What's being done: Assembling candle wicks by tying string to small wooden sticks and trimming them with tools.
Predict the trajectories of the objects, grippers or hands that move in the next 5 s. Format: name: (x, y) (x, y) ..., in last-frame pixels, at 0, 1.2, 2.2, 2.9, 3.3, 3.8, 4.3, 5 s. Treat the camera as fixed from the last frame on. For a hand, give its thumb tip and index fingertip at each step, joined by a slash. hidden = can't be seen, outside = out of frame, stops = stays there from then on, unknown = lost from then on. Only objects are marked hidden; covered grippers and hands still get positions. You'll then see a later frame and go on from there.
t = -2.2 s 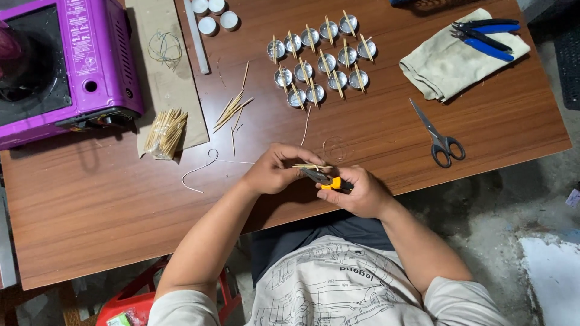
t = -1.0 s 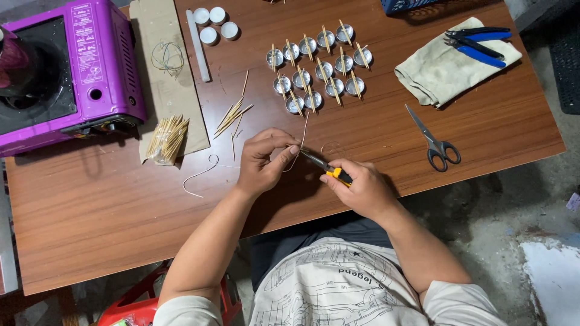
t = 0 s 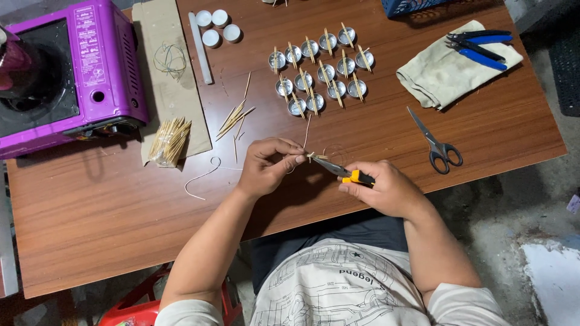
yellow and black needle-nose pliers: (353, 177) (328, 187) (334, 178) (334, 171) (331, 174) (365, 156) (383, 137) (384, 134)
tied pair of wooden sticks with wick: (314, 156) (309, 169) (295, 159) (305, 147) (306, 153) (301, 144) (304, 146) (311, 154)
long white wick string: (303, 150) (302, 148) (292, 167) (296, 163) (304, 144) (294, 164) (294, 165) (303, 147)
left hand: (303, 157)/(302, 152) (308, 171)/(315, 165) (299, 156)/(299, 149) (296, 151)/(291, 135) (314, 164)/(316, 159) (303, 156)/(301, 150) (306, 158)/(303, 148) (314, 169)/(311, 158)
right hand: (342, 184)/(341, 180) (310, 195)/(322, 202) (325, 186)/(327, 178) (320, 173)/(323, 170) (318, 178)/(319, 174) (364, 164)/(354, 154) (373, 142)/(382, 123) (345, 159)/(346, 145)

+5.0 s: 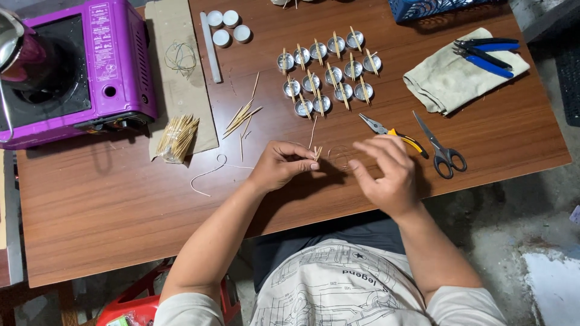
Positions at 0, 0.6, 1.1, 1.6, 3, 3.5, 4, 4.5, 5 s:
tied pair of wooden sticks with wick: (317, 154) (322, 155) (321, 153) (318, 154) (327, 155) (328, 156) (324, 150) (324, 155) (329, 159)
left hand: (320, 169)/(317, 158) (326, 171)/(322, 162) (328, 171)/(323, 166) (322, 164)/(317, 160) (325, 171)/(324, 164) (330, 175)/(328, 167) (323, 163)/(319, 159) (317, 162)/(314, 160) (319, 158)/(312, 166)
right hand: (351, 160)/(353, 147) (326, 155)/(327, 153) (327, 156)/(324, 154) (331, 165)/(320, 154) (331, 152)/(325, 158) (333, 150)/(328, 153) (336, 149)/(330, 147) (325, 158)/(326, 159) (333, 162)/(334, 166)

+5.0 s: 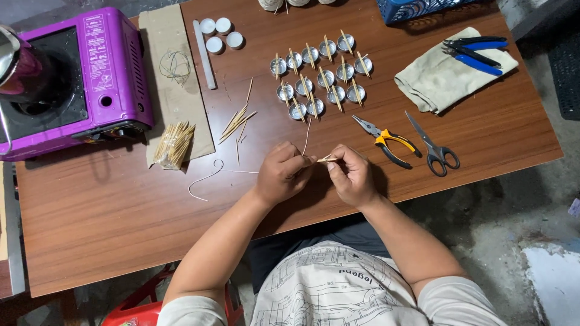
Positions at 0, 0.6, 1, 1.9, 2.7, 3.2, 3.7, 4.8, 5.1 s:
tied pair of wooden sticks with wick: (325, 159) (323, 159) (322, 156) (321, 145) (312, 136) stops
aluminium tealight cup: hidden hidden hidden hidden hidden hidden outside (369, 33) (371, 32)
long white wick string: (303, 153) (304, 151) (306, 148) (308, 138) (305, 147) stops
left hand: (314, 158)/(308, 167) (310, 153)/(307, 163) (310, 152)/(308, 159) (307, 146)/(307, 149) (306, 142)/(304, 135) stops
right hand: (329, 162)/(330, 166) (325, 157)/(319, 150) (325, 157)/(320, 150) (327, 148)/(326, 140) outside outside outside (372, 46)/(369, 41) (370, 46)/(369, 36)

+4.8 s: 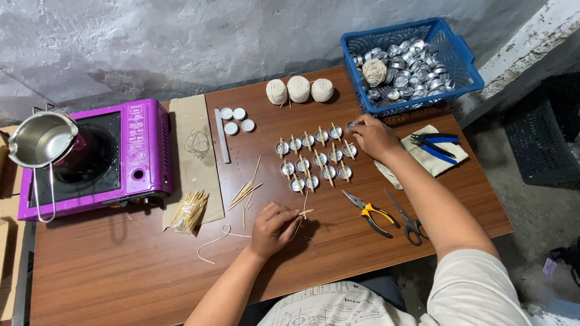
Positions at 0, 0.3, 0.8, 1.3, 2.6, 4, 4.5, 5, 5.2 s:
tied pair of wooden sticks with wick: (304, 213) (304, 213) (305, 213) (299, 210) (356, 129) (351, 131) stops
long white wick string: (299, 225) (299, 224) (300, 223) (296, 228) (300, 217) (300, 208) (301, 216) (297, 233) (299, 228)
left hand: (299, 215)/(300, 214) (299, 215)/(299, 214) (300, 216)/(300, 214) (295, 212)/(294, 209) (314, 215)/(312, 207) (314, 215)/(312, 209) (313, 214)/(311, 210) (299, 217)/(299, 209) (296, 240)/(294, 227)
right hand: (354, 136)/(352, 132) (352, 135)/(351, 128) (350, 136)/(351, 124) (362, 145)/(361, 133) (364, 143)/(360, 148) (354, 138)/(357, 146) (360, 134)/(364, 141) (325, 230)/(323, 226) (321, 234)/(320, 227)

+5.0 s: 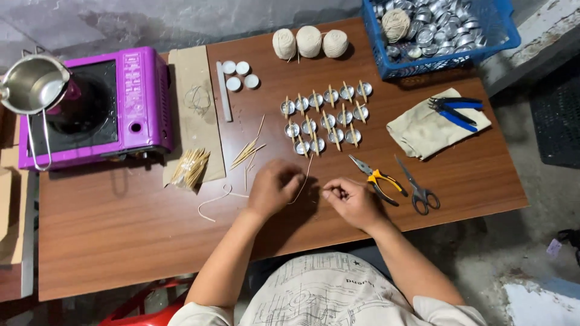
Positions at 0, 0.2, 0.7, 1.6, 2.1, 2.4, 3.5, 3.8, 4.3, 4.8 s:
long white wick string: (298, 194) (300, 190) (294, 197) (293, 199) (293, 201) (291, 205) stops
thin binding wire: (317, 188) (312, 196) (300, 211) (313, 192) (321, 195) (320, 193) (311, 216) hidden hidden hidden
left hand: (302, 178)/(301, 170) (297, 203)/(296, 190) (284, 197)/(284, 195) (274, 194)/(278, 194) (259, 195)/(265, 195) (254, 194)/(259, 192) (243, 212)/(235, 204) (330, 261)/(321, 236) (348, 280)/(344, 259) (322, 242)/(310, 253)
right hand: (327, 193)/(326, 189) (323, 197)/(322, 190) (303, 225)/(307, 213) (347, 185)/(343, 185) (379, 188)/(370, 189) (390, 184)/(379, 184) (402, 191)/(392, 203) (378, 222)/(366, 236) (360, 221)/(349, 226) (353, 213)/(340, 216)

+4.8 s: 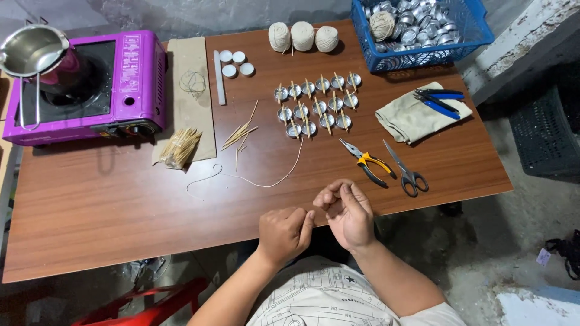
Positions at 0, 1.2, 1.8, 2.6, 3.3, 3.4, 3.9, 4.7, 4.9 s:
left hand: (313, 213)/(301, 228) (285, 189)/(278, 197) (270, 180)/(255, 186) (247, 174)/(228, 170) (221, 159)/(208, 170) (220, 158)/(207, 170) (217, 164)/(205, 178) (237, 156)/(232, 152) (239, 145)/(232, 137)
right hand: (345, 185)/(332, 188) (332, 178)/(325, 175) (328, 198)/(325, 196) (334, 211)/(334, 214) (380, 176)/(379, 177) (387, 170)/(387, 172) (385, 169)/(385, 169) (363, 173)/(363, 171) (357, 172)/(358, 171)

